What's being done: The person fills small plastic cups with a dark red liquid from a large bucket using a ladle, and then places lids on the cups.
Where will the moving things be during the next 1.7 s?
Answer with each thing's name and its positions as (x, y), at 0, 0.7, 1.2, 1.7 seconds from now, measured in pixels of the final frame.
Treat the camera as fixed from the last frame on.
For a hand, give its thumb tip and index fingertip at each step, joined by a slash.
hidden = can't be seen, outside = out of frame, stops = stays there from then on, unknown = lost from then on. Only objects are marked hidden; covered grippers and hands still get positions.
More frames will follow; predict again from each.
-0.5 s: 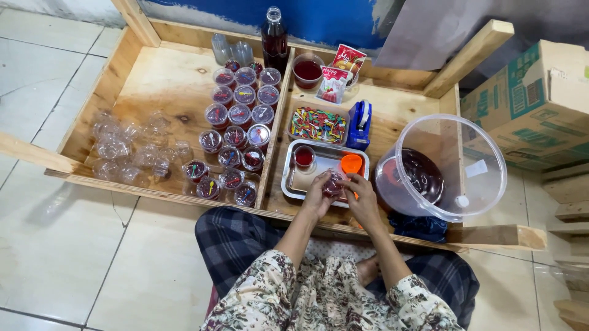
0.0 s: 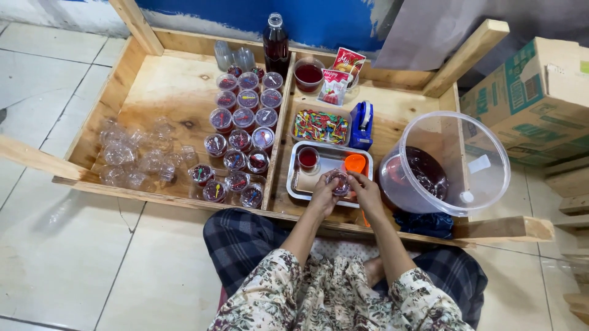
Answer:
small lidded plastic cup of red liquid: (340, 184) (347, 189) stops
left hand: (338, 177)/(336, 170) (347, 181)/(344, 174) stops
right hand: (348, 176)/(348, 171) (348, 182)/(351, 177) (350, 184)/(353, 180) (350, 187)/(352, 182)

